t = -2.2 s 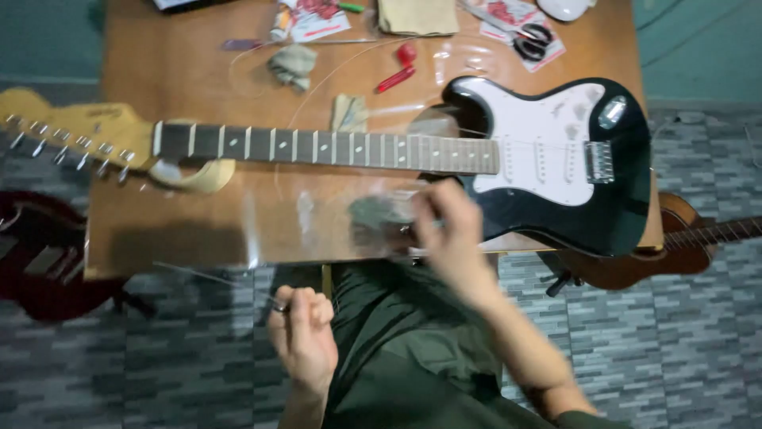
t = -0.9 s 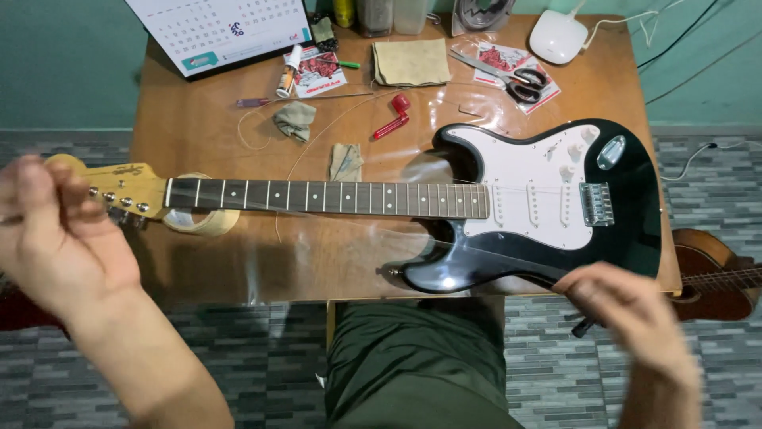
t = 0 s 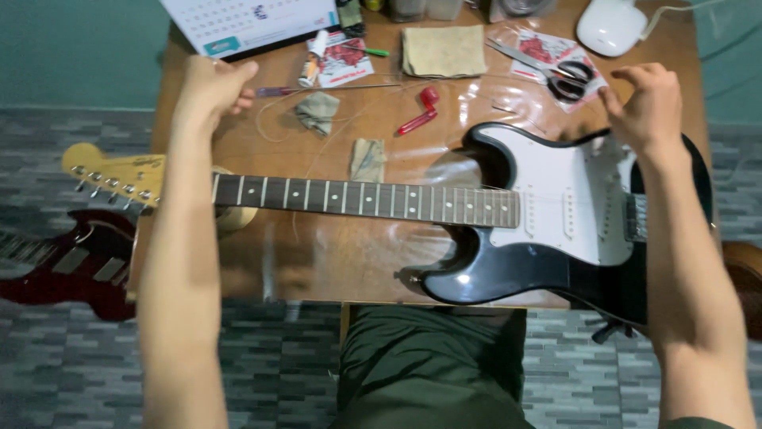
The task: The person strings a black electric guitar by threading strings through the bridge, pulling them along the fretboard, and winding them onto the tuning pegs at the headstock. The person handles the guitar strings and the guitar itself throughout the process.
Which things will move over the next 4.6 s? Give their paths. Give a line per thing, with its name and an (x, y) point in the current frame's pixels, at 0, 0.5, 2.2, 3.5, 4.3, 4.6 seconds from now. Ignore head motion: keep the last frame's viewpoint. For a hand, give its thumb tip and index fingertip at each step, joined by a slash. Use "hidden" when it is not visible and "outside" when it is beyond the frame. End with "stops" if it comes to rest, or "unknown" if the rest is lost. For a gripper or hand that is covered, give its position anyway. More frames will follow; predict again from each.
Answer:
thin metal guitar string: (423, 81) (396, 91) stops
thin metal guitar string: hidden hidden hidden (487, 363) (481, 354) (472, 331)
left hand: (255, 69)/(246, 69) (294, 163)/(296, 152) unknown
right hand: (604, 90)/(615, 74) (583, 275)/(589, 265) (629, 219)/(634, 223) (494, 374)/(500, 364) (473, 359)/(480, 355) (481, 339)/(483, 333)

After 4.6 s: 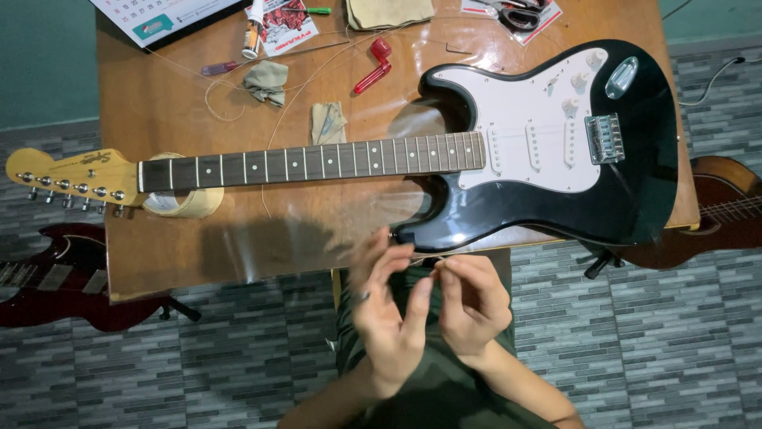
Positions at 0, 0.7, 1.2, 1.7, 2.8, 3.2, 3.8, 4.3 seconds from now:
thin metal guitar string: (436, 262) (438, 259) (453, 250) (460, 270) (445, 265) (454, 267) (489, 303) (488, 312)
left hand: (424, 279)/(387, 242) (435, 266)/(435, 262) (452, 274)/(455, 252) (449, 280)/(454, 282) (441, 271)/(445, 265) (444, 269)/(454, 262) (484, 301)/(485, 297) (481, 305)/(476, 313)
right hand: (448, 270)/(448, 263) (438, 271)/(439, 264) (457, 253)/(456, 256) (465, 273)/(482, 289) (448, 275)/(447, 277) (462, 276)/(455, 281) (494, 302)/(488, 304) (489, 309)/(496, 309)

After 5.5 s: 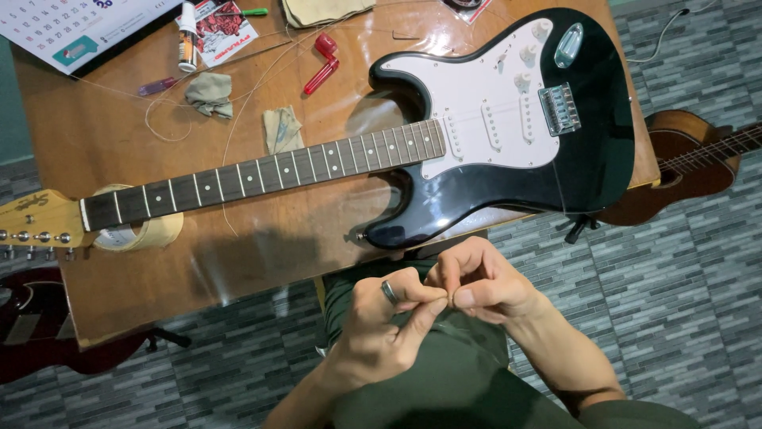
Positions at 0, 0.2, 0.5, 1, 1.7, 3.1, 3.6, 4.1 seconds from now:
thin metal guitar string: (450, 298) (439, 284) (432, 278) (440, 301) (441, 308) (433, 271) (407, 260) (430, 286)
left hand: (441, 298)/(439, 303) (432, 290)/(430, 292) (415, 289)/(415, 299) (430, 303)/(421, 317) (434, 309)/(428, 319) (426, 278)/(417, 287) (412, 273)/(411, 275) (395, 290)/(432, 274)
right hand: (455, 299)/(457, 300) (441, 285)/(457, 289) (430, 280)/(453, 290) (444, 300)/(456, 308) (446, 308)/(447, 306) (448, 276)/(443, 276) (415, 270)/(410, 265) (436, 288)/(437, 302)

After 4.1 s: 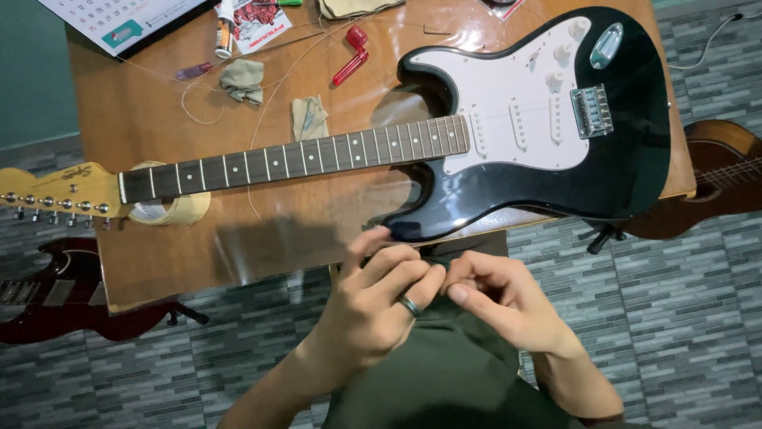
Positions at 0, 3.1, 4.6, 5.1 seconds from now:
thin metal guitar string: (444, 284) (643, 101) (607, 174) (654, 88)
left hand: (410, 285)/(448, 272) (296, 311)/(295, 309) (458, 330)/(460, 331) unknown
right hand: (450, 287)/(450, 301) (673, 109)/(680, 115) (635, 138)/(622, 138) (669, 87)/(676, 97)

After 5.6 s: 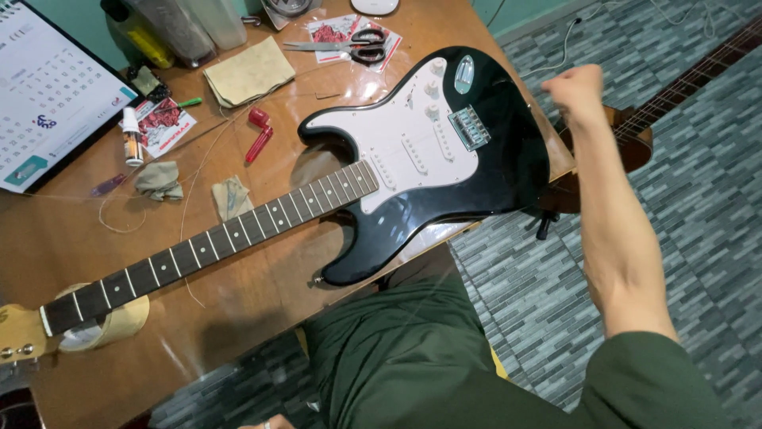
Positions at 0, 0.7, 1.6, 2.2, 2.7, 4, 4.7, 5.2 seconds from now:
thin metal guitar string: (535, 86) (406, 324) (264, 114) (265, 113) (272, 96) stops
thin metal guitar string: hidden hidden hidden hidden hidden (295, 205) (272, 217) (228, 234)
right hand: (541, 87)/(541, 90) (365, 377)/(377, 379) (456, 32)/(442, 30) (442, 39)/(436, 21) (464, 70)/(460, 60) (487, 167)/(498, 142) (435, 157)/(442, 146) (271, 257)/(268, 250)

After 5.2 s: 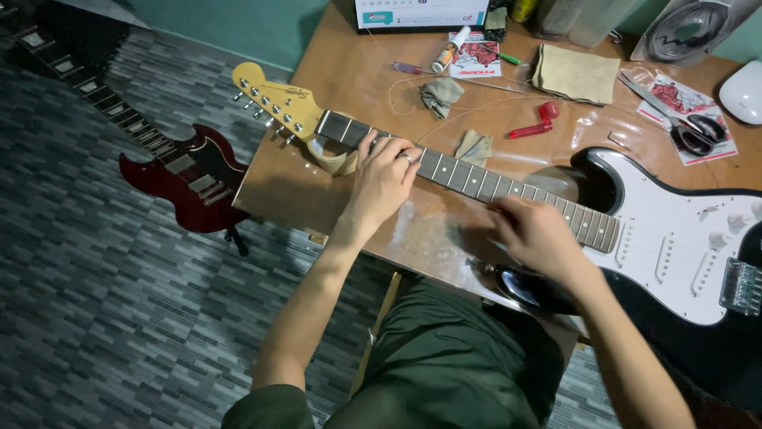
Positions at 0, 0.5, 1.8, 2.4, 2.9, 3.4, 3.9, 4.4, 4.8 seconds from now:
thin metal guitar string: (458, 172) (410, 150) stops
left hand: (417, 165)/(418, 153) (342, 120)/(343, 115) (260, 101)/(260, 95) (260, 92)/(253, 89) (256, 83)/(253, 77) (252, 89)/(257, 82) (259, 94)/(256, 87) (240, 84)/(241, 75) (253, 90)/(260, 83)
right hand: (492, 220)/(492, 213) (468, 185)/(463, 183) (476, 189)/(472, 189) (478, 188)/(473, 193) (478, 187)/(473, 192) (480, 185)/(478, 192) (482, 184)/(479, 192) (482, 184)/(479, 191) (481, 184)/(475, 187)

